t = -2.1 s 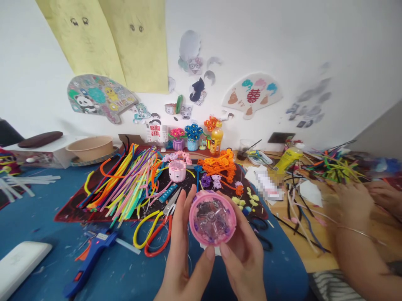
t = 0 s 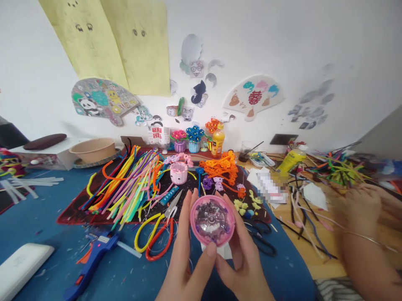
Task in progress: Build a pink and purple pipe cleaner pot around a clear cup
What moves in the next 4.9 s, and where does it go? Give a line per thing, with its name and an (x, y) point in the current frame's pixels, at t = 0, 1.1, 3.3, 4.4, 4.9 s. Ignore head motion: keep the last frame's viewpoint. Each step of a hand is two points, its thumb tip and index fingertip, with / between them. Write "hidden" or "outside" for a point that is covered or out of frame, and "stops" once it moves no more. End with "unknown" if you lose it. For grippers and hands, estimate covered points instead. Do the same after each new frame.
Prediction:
pink and purple pipe cleaner pot: (212, 221) (214, 231) (219, 240) (217, 224) (210, 242)
left hand: (212, 237)/(192, 196) (190, 244)/(204, 228) (191, 247)/(203, 233) unknown
right hand: (209, 247)/(223, 201) (201, 240)/(218, 210) (203, 244)/(219, 215) (212, 242)/(238, 206) (226, 239)/(216, 208)

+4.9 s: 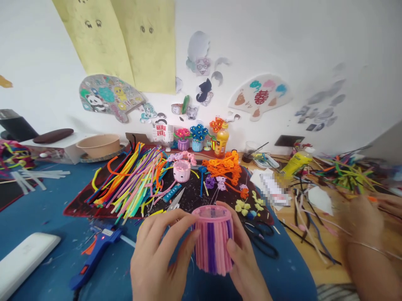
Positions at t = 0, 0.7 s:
left hand: (188, 230)/(195, 222) (190, 220)/(198, 224)

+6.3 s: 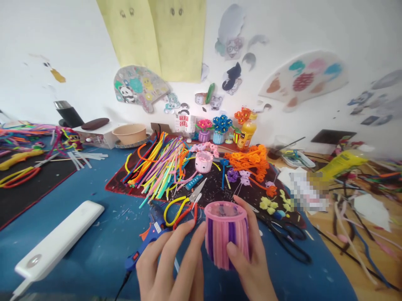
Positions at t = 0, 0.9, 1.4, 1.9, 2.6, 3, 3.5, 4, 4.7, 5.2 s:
pink and purple pipe cleaner pot: (227, 233) (235, 235) (241, 238) (242, 238) (221, 225) (222, 226) (227, 229) (232, 232) (230, 240) (238, 246)
right hand: (227, 239)/(236, 201) (232, 244)/(245, 202) (244, 240)/(244, 204) (254, 235)/(243, 199) (229, 205)/(223, 199) (227, 208)/(224, 199) (236, 217)/(231, 202) (242, 229)/(243, 216) (243, 244)/(243, 219) (251, 252)/(250, 225)

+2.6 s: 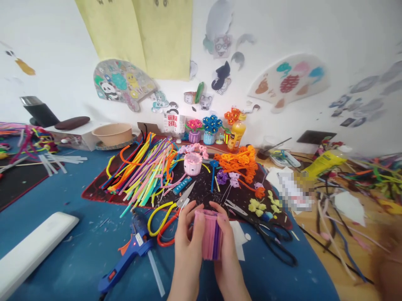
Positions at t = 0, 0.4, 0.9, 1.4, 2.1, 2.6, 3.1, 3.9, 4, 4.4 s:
pink and purple pipe cleaner pot: (208, 235) (209, 236) (212, 241) (216, 247) (213, 259) (221, 266) (226, 272) (229, 280) (228, 282) (228, 271)
left hand: (201, 212)/(196, 204) (201, 211)/(196, 204) (203, 221)/(196, 207) (200, 232)/(199, 213) (198, 248)/(196, 227) (213, 267)/(203, 228) (216, 281)/(207, 233) (214, 276)/(208, 235) (204, 260)/(208, 233) (196, 249)/(208, 226)
right hand: (216, 213)/(212, 205) (214, 216)/(212, 205) (222, 228)/(219, 208) (227, 244)/(229, 226) (227, 263)/(229, 230) (234, 274)/(236, 237) (239, 289)/(241, 243) (248, 294)/(246, 243) (247, 292)/(245, 242) (249, 275)/(240, 237)

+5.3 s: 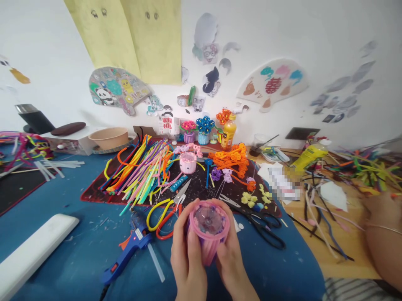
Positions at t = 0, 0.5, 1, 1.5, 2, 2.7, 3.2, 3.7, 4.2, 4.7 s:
pink and purple pipe cleaner pot: (208, 231) (208, 238) (210, 244) (214, 242) (206, 237) (217, 239) (221, 238) (220, 237) (213, 239) (215, 234)
blue hot glue gun: (134, 244) (134, 244) (134, 244) (134, 244) (134, 244) (134, 244) (134, 244) (134, 244) (134, 244) (136, 232)
left hand: (191, 227)/(192, 208) (200, 226)/(198, 214) (200, 221)/(201, 224) (195, 220)/(199, 224) (192, 218)/(198, 218) (195, 217)/(200, 224) (197, 219)/(202, 225) (198, 218)/(202, 222) (202, 216)/(204, 218) (140, 235)/(142, 234)
right hand: (221, 237)/(213, 205) (213, 220)/(210, 202) (213, 221)/(206, 207) (222, 212)/(206, 206) (206, 230)/(205, 206) (223, 224)/(205, 208) (226, 217)/(202, 210) (225, 216)/(206, 208) (200, 246)/(204, 209) (210, 229)/(211, 204)

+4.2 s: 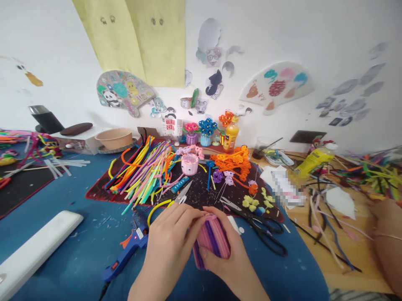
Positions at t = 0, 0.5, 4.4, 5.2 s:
pink and purple pipe cleaner pot: (212, 241) (215, 237) (201, 215) (199, 225)
blue hot glue gun: (134, 243) (137, 231) (119, 253) (122, 249)
left hand: (201, 217)/(204, 220) (141, 234)/(143, 233) (122, 259)/(120, 244) (181, 229)/(171, 207)
right hand: (200, 248)/(204, 211) (209, 231)/(212, 206) (187, 223)/(200, 199) (183, 243)/(195, 210)

